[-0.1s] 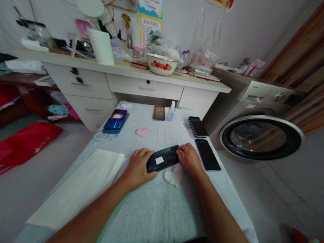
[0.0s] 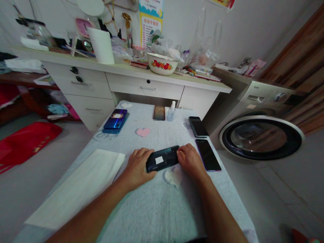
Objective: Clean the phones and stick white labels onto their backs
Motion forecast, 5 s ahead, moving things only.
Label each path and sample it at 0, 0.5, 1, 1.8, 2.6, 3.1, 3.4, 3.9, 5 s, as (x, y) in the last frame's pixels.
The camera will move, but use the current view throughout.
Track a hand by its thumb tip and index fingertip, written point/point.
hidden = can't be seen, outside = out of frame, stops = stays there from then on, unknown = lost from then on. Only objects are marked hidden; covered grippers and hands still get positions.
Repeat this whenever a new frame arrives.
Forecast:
black phone with white label: (164, 159) (162, 158) (162, 158) (164, 158) (161, 157) (165, 157) (172, 156) stops
small clear spray bottle: (171, 113) (171, 113) (171, 113) (171, 113) (171, 113) (171, 113) (171, 113) (171, 112) (164, 124)
small translucent bottle cap: (174, 104) (174, 104) (174, 104) (174, 104) (174, 104) (174, 104) (174, 104) (174, 103) (170, 117)
small orange cleaning cloth: (178, 153) (170, 156) (168, 157) (174, 157) (163, 160) (177, 155) (182, 157) (183, 151) hidden
left hand: (153, 170)/(156, 152) (151, 169)/(150, 152) (150, 169)/(150, 153) (151, 169)/(153, 151) (147, 167)/(152, 149) (148, 168)/(155, 151) (157, 169)/(167, 154) (173, 115)/(170, 109) (169, 126)/(170, 119)
right hand: (179, 152)/(178, 152) (172, 156)/(169, 158) (171, 157)/(166, 159) (176, 157)/(172, 158) (166, 161)/(161, 162) (180, 156)/(176, 156) (180, 148)/(179, 148) (183, 145)/(181, 146) (181, 146)/(179, 149)

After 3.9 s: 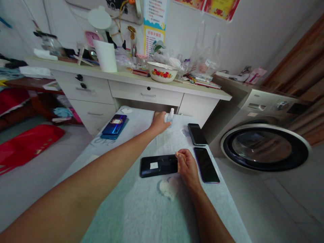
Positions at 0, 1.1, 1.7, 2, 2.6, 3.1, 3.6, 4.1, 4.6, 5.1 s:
small clear spray bottle: (169, 119) (161, 131) (161, 163) (162, 165) (157, 158) (155, 158) (152, 160) (152, 159) (154, 160) (156, 160)
small translucent bottle cap: (172, 111) (166, 125) (167, 159) (168, 160) (186, 155) (185, 160) (185, 158) (186, 152) (183, 152) (183, 152)
small orange cleaning cloth: (178, 161) hidden hidden hidden hidden hidden hidden hidden (171, 168) (169, 170)
left hand: (170, 123)/(168, 117) (165, 134)/(167, 127) (161, 168)/(165, 163) (164, 168)/(164, 163) (161, 159)/(163, 152) (157, 160)/(161, 151) (157, 163)/(160, 151) (155, 160)/(160, 149) (155, 164)/(161, 150) (157, 165)/(164, 152)
right hand: (178, 155)/(177, 156) (176, 156)/(175, 159) (170, 159)/(168, 157) (171, 160)/(167, 160) (183, 154)/(183, 152) (181, 159)/(182, 157) (183, 161)/(182, 156) (187, 154)/(186, 151) (171, 158)/(172, 156) (169, 158)/(170, 157)

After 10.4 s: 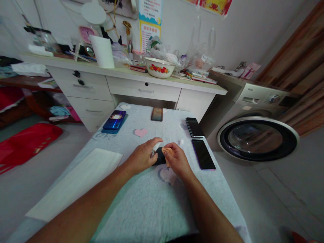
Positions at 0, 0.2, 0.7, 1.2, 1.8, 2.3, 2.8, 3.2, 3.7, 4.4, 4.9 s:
small translucent bottle cap: (182, 142) (182, 142) (182, 142) (182, 142) (182, 142) hidden hidden hidden (170, 146) (165, 149) (165, 149)
small orange cleaning cloth: (166, 153) (167, 152) (167, 154) (167, 153) (166, 152) hidden hidden hidden (176, 158) (172, 161) (173, 161)
left hand: (155, 155)/(162, 143) (155, 155)/(162, 144) (155, 155)/(162, 144) (154, 156)/(163, 145) (155, 155)/(162, 146) (155, 155)/(157, 145) (158, 155)/(161, 144) (158, 154)/(163, 143) (156, 154)/(162, 145) (158, 157)/(160, 152) (158, 157)/(159, 153)
right hand: (164, 151)/(164, 150) (165, 150)/(166, 149) (164, 150)/(166, 148) (164, 151)/(166, 149) (163, 151)/(165, 150) (183, 142)/(186, 146) (184, 145)/(179, 140) (183, 145)/(180, 144) (170, 146)/(169, 145) (166, 151)/(164, 148) (166, 151)/(163, 148)

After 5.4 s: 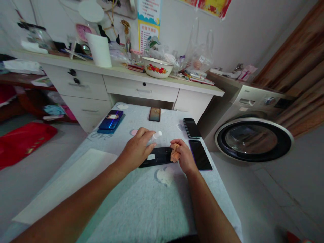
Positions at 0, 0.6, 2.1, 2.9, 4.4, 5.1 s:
small clear spray bottle: (152, 138) (166, 123) (173, 117) stops
small translucent bottle cap: (159, 134) (169, 117) (175, 110) stops
small orange cleaning cloth: (175, 154) (175, 151) (177, 148) (173, 152) (165, 152) (154, 160)
left hand: (155, 143)/(157, 135) (170, 126)/(169, 122) (173, 122)/(174, 116) (157, 131)/(158, 124) (143, 169)/(143, 152) (143, 169)/(143, 152)
right hand: (175, 147)/(172, 144) (174, 143)/(173, 144) (179, 141)/(178, 142) (173, 145)/(170, 144) (166, 153)/(162, 152) (156, 161)/(152, 163)

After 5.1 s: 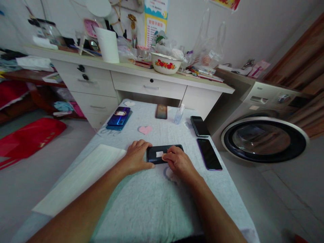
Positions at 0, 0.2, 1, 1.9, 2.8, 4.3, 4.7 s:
small orange cleaning cloth: (164, 157) (170, 155) (166, 151) (161, 150) (168, 147) (147, 149) (154, 145)
left hand: (153, 166)/(153, 149) (152, 167)/(152, 148) (151, 166)/(150, 150) (151, 166)/(151, 149) (151, 166)/(150, 150) (149, 166)/(148, 138) (149, 165)/(149, 140)
right hand: (166, 158)/(161, 160) (172, 156)/(168, 158) (169, 154)/(164, 153) (164, 155)/(159, 152) (172, 149)/(166, 149) (149, 153)/(144, 149) (157, 148)/(152, 147)

